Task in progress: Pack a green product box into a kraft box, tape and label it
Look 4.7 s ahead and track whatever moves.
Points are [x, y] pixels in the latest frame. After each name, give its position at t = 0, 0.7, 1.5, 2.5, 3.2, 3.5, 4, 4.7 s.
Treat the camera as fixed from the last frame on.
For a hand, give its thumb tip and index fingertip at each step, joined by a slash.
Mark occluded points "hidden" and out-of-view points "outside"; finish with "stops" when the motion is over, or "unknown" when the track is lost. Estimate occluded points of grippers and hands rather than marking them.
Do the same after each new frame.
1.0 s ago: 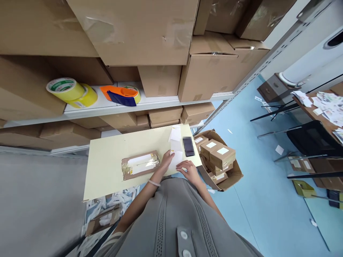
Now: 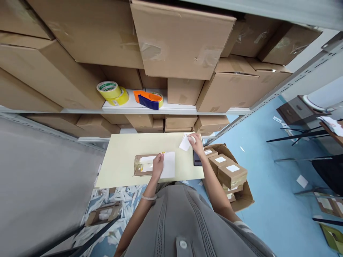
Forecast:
white shipping label: [168, 164] [163, 152] [77, 147] [64, 160] [80, 158] [76, 152] [91, 144] [92, 150]
label backing paper: hidden hidden hidden hidden [72, 162] [59, 169] outside hidden
left hand: [164, 153]/[164, 159] [146, 151]/[147, 150] [77, 158]/[86, 155] [70, 165]/[76, 163] [66, 169]/[62, 173] [44, 183]/[37, 189] outside outside
right hand: [189, 138]/[189, 137] [175, 153]/[175, 155] [81, 159]/[66, 154] [70, 163]/[68, 161] [85, 152]/[89, 152] [93, 146]/[98, 144] [97, 143]/[103, 141] [98, 145]/[104, 143]

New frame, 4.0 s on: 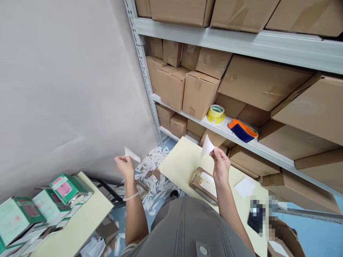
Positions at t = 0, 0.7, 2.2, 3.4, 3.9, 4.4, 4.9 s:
white shipping label: [207, 146] [204, 150] [219, 179] [211, 184] stops
left hand: [128, 158]/[125, 158] [142, 151]/[140, 151] [211, 171]/[208, 172] [205, 178]/[204, 178] [208, 180]/[210, 177] [202, 184]/[206, 175] [201, 183]/[205, 175]
right hand: [215, 149]/[214, 148] [213, 150]/[212, 150] [228, 184]/[229, 187] [220, 190]/[221, 191] [218, 186]/[219, 182] [218, 194]/[222, 185] [219, 195]/[222, 186]

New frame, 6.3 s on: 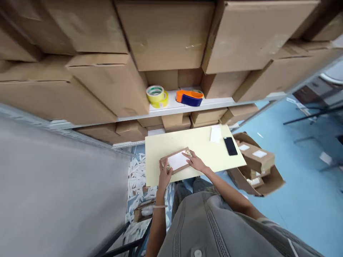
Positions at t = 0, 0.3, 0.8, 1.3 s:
taped kraft box: [177, 161] [185, 163] [232, 167] [295, 188]
white shipping label: [177, 160] [186, 163] [230, 166] [291, 187]
left hand: [171, 169]/[167, 160] [179, 171]/[174, 159] [222, 175]/[216, 159] [282, 185]/[273, 172]
right hand: [188, 162]/[183, 154] [196, 163]/[194, 154] [246, 171]/[251, 161] [311, 201]/[311, 195]

